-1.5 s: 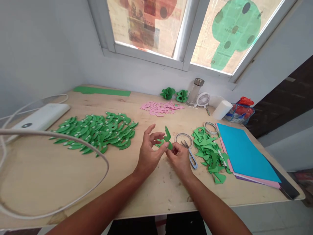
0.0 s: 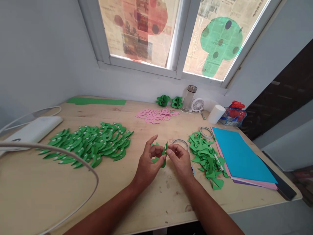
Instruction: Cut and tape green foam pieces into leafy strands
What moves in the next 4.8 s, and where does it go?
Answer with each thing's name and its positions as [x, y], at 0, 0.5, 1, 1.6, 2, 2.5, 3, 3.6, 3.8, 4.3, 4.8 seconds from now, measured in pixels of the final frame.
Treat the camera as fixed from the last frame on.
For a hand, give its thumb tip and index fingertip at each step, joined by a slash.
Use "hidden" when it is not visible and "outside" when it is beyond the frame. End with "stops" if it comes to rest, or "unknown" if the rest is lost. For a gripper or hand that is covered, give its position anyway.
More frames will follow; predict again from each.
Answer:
green foam leaf cutout: [164, 155] [164, 158] [162, 160] [161, 161] [160, 161] [159, 161] [160, 164] [162, 166] [161, 167] [159, 166] [159, 162]
left hand: [165, 155]/[157, 136] [163, 154]/[156, 136] [163, 153]/[157, 136] [164, 160]/[176, 156] [164, 160]/[177, 157] [162, 154]/[167, 148] [165, 157]/[169, 147] [167, 157]/[170, 147] [167, 158]/[170, 148] [165, 153]/[165, 142] [163, 150]/[156, 137]
right hand: [167, 151]/[166, 150] [167, 152]/[165, 153] [165, 156]/[162, 157] [176, 146]/[172, 147] [177, 147]/[174, 148] [173, 151]/[169, 148] [171, 151]/[169, 149] [172, 150]/[172, 153] [171, 151]/[172, 153] [171, 151]/[172, 153] [164, 155]/[165, 158]

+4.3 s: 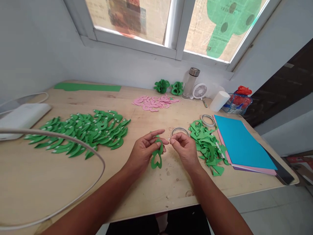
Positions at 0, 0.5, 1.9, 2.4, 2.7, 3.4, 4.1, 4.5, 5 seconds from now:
green foam leaf cutout: [157, 155] [158, 151] [163, 143] stops
left hand: [164, 142]/[164, 131] [162, 139]/[154, 125] [161, 145]/[157, 125] [160, 145]/[157, 124] [160, 144]/[156, 124] [160, 143]/[155, 124] stops
right hand: [171, 140]/[172, 143] [164, 144]/[164, 147] [169, 140]/[169, 140] [167, 141]/[168, 142] [166, 142]/[167, 142] stops

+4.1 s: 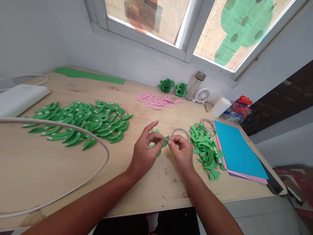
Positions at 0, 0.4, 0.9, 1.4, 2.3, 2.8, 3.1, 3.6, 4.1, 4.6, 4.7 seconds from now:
green foam leaf cutout: [163, 144] [163, 144] [164, 144] [162, 144] [163, 145] [168, 144] [169, 142] [169, 147] [172, 150] stops
left hand: [164, 140]/[158, 122] [166, 141]/[158, 123] [168, 141]/[158, 123] [166, 141]/[156, 124] [167, 142]/[158, 124] [168, 144]/[162, 126] [169, 144]/[164, 126] [172, 147]/[174, 138] [173, 149]/[175, 136] stops
right hand: [169, 142]/[168, 142] [169, 141]/[168, 143] [169, 142]/[169, 143] [169, 142]/[167, 144] [169, 143]/[167, 143] [172, 139]/[174, 143] [179, 136]/[175, 138] [177, 138]/[173, 138] [178, 137]/[174, 137] [177, 137]/[176, 140] [177, 137]/[176, 140]

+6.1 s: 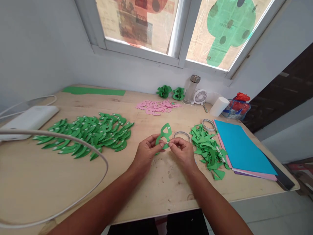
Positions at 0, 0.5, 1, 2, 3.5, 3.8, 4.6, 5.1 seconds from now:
left hand: [167, 144]/[164, 137] [167, 145]/[164, 140] [168, 146]/[163, 127] [164, 143]/[165, 135] [166, 143]/[165, 147] stops

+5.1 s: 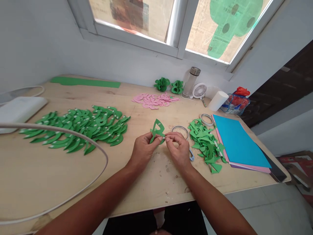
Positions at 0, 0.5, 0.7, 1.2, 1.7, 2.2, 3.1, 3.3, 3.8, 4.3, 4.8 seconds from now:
green foam leaf cutout: [158, 131] [158, 131] [158, 131] [158, 131] [159, 132] [162, 131] [155, 133] [156, 132] [164, 133] [160, 136] [159, 138]

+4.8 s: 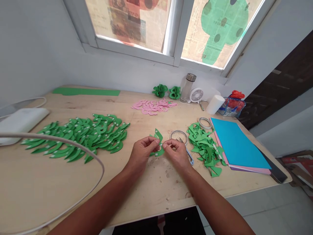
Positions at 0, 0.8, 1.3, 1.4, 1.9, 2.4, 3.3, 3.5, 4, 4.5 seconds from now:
green foam leaf cutout: [158, 143] [166, 157] [169, 154] [170, 154] [170, 152] [171, 151] [139, 129] [124, 130] [118, 131] [120, 131]
left hand: [163, 141]/[160, 146] [170, 151]/[167, 156] [172, 158]/[169, 160] [172, 158]/[169, 160] [170, 155]/[169, 154] [170, 152]/[169, 153] [137, 132]/[137, 132] [122, 133]/[122, 132] [105, 138]/[103, 139] [110, 134]/[110, 135]
right hand: [163, 145]/[162, 148] [169, 140]/[167, 142] [170, 138]/[170, 141] [171, 138]/[170, 141] [174, 137]/[174, 142] [175, 136]/[175, 141] [176, 135]/[172, 135] [176, 135]/[172, 136] [175, 136]/[171, 136] [173, 138]/[172, 138]

